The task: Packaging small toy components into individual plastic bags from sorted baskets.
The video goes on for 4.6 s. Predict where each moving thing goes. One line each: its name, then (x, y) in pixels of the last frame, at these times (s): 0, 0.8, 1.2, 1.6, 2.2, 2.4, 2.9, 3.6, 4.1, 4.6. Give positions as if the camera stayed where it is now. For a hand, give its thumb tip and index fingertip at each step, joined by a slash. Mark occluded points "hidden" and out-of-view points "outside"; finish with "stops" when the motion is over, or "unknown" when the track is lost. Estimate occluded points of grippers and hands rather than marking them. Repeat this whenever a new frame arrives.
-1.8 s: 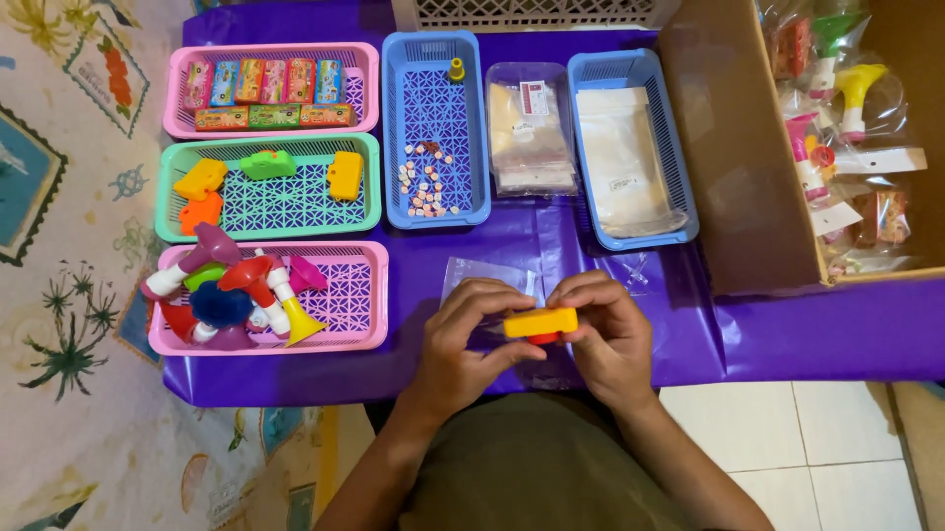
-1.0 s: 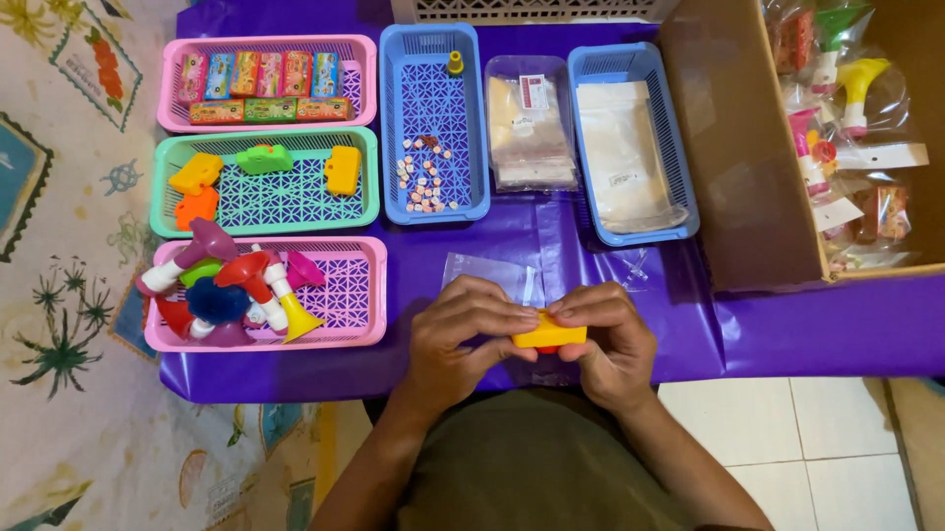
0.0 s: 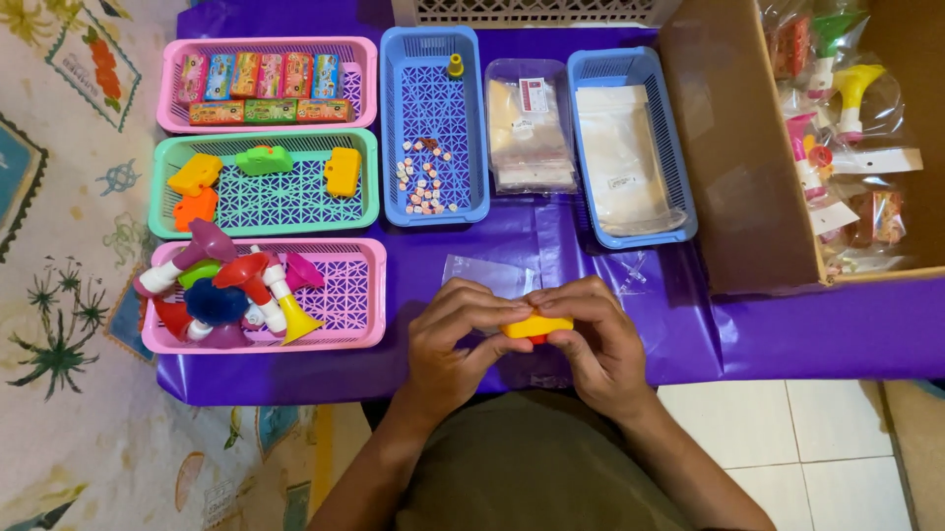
yellow toy camera with red lens: (537, 327) (559, 362) (555, 336) (552, 317) (542, 308) (539, 316) (548, 324) (547, 322) (521, 303) (529, 313)
left hand: (538, 337)/(531, 309) (551, 369)/(549, 345) (544, 374)/(544, 330) (536, 333)/(533, 303) (530, 328)/(528, 314) (532, 335)/(518, 282) (538, 346)/(530, 320) (560, 340)/(543, 273) (536, 326)/(502, 282) (525, 341)/(509, 296)
right hand: (552, 332)/(543, 309) (550, 381)/(568, 345) (554, 363)/(575, 349) (564, 338)/(590, 310) (550, 327)/(564, 320) (546, 329)/(556, 332) (558, 315)/(571, 314) (542, 322)/(559, 241) (545, 302)/(540, 282) (552, 308)/(548, 290)

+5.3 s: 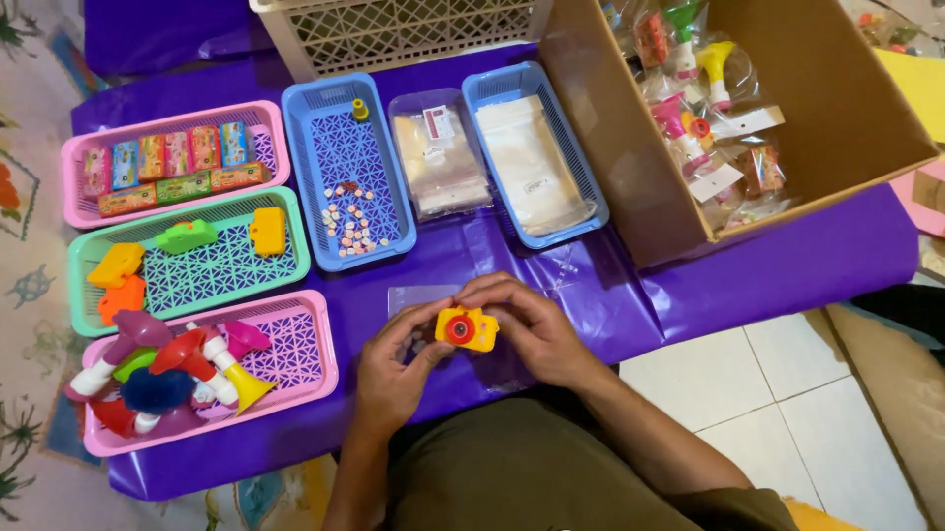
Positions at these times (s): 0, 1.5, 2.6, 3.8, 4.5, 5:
yellow toy camera with red lens: (465, 329) (489, 295) (471, 312) (462, 304) (439, 306) (440, 306)
small clear plastic bag: (424, 305) (438, 309) (447, 315) (423, 308) stops
left hand: (452, 340)/(447, 300) (451, 317)/(448, 315) (454, 319)/(449, 317) (449, 318)/(442, 316) (455, 325)/(424, 289) (444, 320)/(417, 280)
right hand: (485, 311)/(464, 301) (498, 307)/(505, 291) (494, 312)/(487, 312) (469, 331)/(454, 294) (460, 326)/(453, 305) (447, 334)/(451, 294)

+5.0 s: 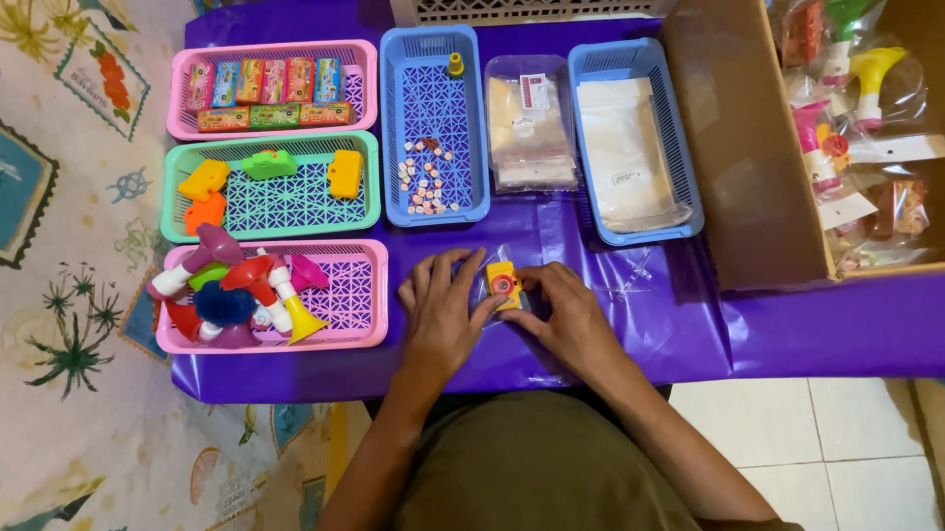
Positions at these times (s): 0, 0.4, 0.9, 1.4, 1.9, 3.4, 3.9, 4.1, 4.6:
yellow toy camera with red lens: (502, 285) (491, 286) (497, 285) (525, 305) (527, 307) (523, 308) (519, 311) (518, 306) (524, 294)
small clear plastic bag: (492, 288) (479, 309) (493, 317) (521, 307) (529, 314) (523, 321) (525, 326) (523, 324) (524, 317)
left hand: (502, 300)/(483, 254) (494, 289)/(474, 242) (502, 296)/(472, 236) (511, 308)/(501, 252) (514, 304)/(517, 281) (509, 270)/(518, 254) (513, 272)/(520, 251) (511, 265)/(512, 237) (522, 304)/(517, 274)
right hand: (503, 315)/(516, 275) (503, 307)/(501, 283) (519, 303)/(530, 260) (549, 291)/(551, 286) (548, 285)/(550, 283) (513, 330)/(513, 293) (524, 314)/(525, 307) (526, 312)/(530, 306) (524, 304)/(545, 289)

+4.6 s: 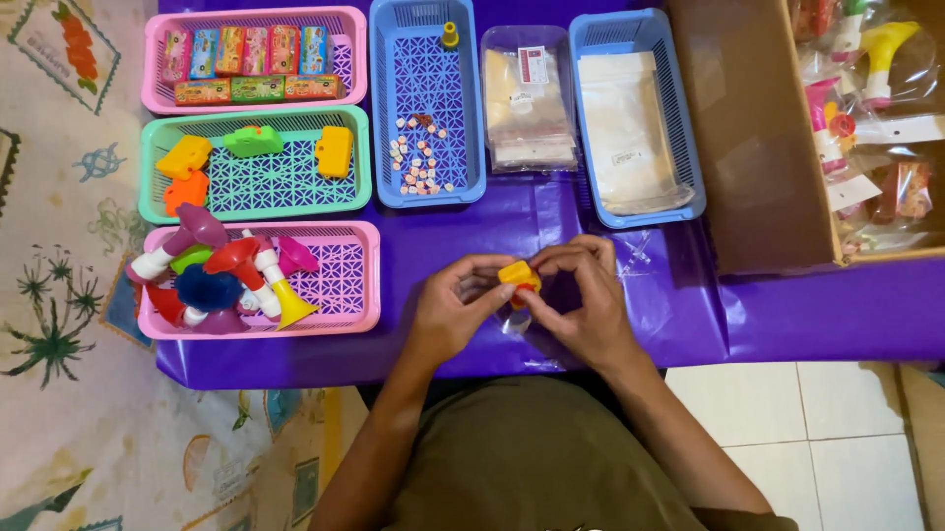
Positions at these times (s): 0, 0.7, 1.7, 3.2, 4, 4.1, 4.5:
yellow toy camera with red lens: (518, 279) (509, 256) (502, 271) (500, 265) (491, 256) (482, 254) (500, 265)
small clear plastic bag: (518, 302) (516, 266) (513, 269) (513, 271) (501, 258) (493, 255) (510, 268)
left hand: (516, 289)/(511, 258) (501, 259)/(489, 227) (516, 281)/(483, 222) (516, 277)/(492, 229) (500, 264)/(491, 238) (513, 266)/(507, 240) (494, 267)/(494, 245)
right hand: (518, 289)/(540, 274) (526, 279)/(539, 279) (533, 278)/(537, 271) (529, 284)/(532, 260) (514, 295)/(506, 276) (494, 309)/(490, 284) (532, 287)/(522, 273)

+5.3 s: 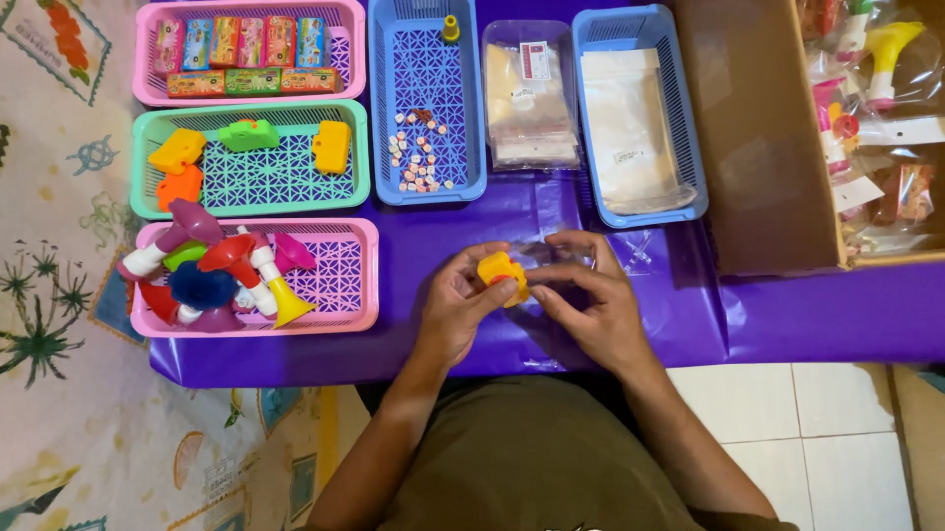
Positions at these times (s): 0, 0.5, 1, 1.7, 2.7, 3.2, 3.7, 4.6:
yellow toy camera with red lens: (502, 277) (504, 284) (503, 288) (504, 293) (524, 296) (523, 309) (519, 311) (507, 317)
small clear plastic bag: (523, 271) (524, 275) (519, 279) (517, 286) (524, 282) (523, 292) (519, 289) (509, 296)
left hand: (513, 284)/(502, 247) (522, 291)/(509, 250) (526, 298)/(508, 245) (498, 269)/(501, 245) (494, 264)/(498, 258) (504, 281)/(494, 247) (500, 277)/(496, 257) (489, 289)/(462, 240)
right hand: (537, 288)/(531, 270) (530, 293)/(523, 268) (528, 303)/(520, 273) (548, 289)/(549, 275) (552, 272)/(556, 267) (560, 274)/(559, 273) (552, 276)/(555, 272) (539, 289)/(546, 263)

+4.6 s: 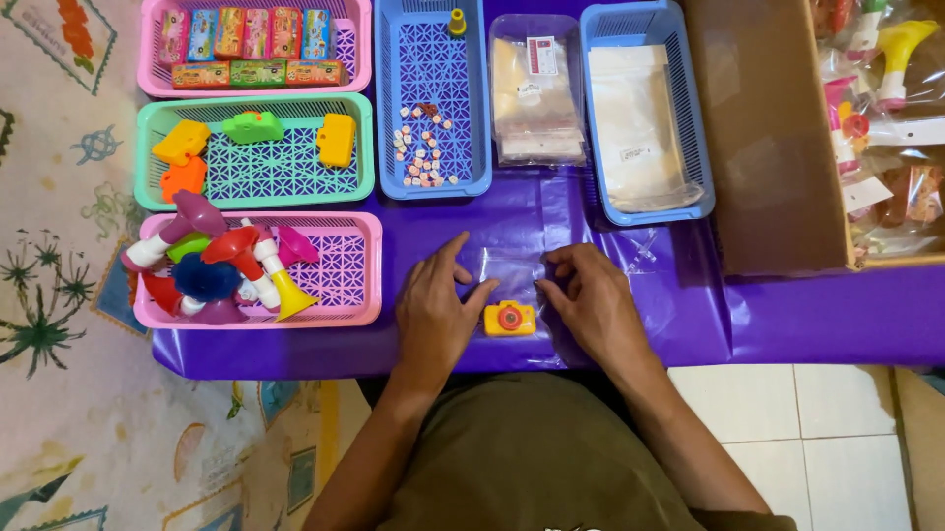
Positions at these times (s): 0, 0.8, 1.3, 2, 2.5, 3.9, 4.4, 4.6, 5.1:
left hand: (493, 286)/(466, 237) (481, 280)/(472, 247) (475, 284)/(492, 288) (469, 306)/(491, 281) (470, 309)/(486, 291) (468, 312)/(487, 292) (471, 311)/(486, 295) (468, 311)/(489, 293) (463, 307)/(495, 288)
right hand: (543, 286)/(551, 260) (536, 286)/(522, 283) (543, 285)/(526, 286) (488, 260)/(487, 256) (470, 253)/(474, 249) (480, 258)/(477, 247) (470, 261)/(481, 258) (494, 238)/(500, 234) (656, 233)/(658, 231)

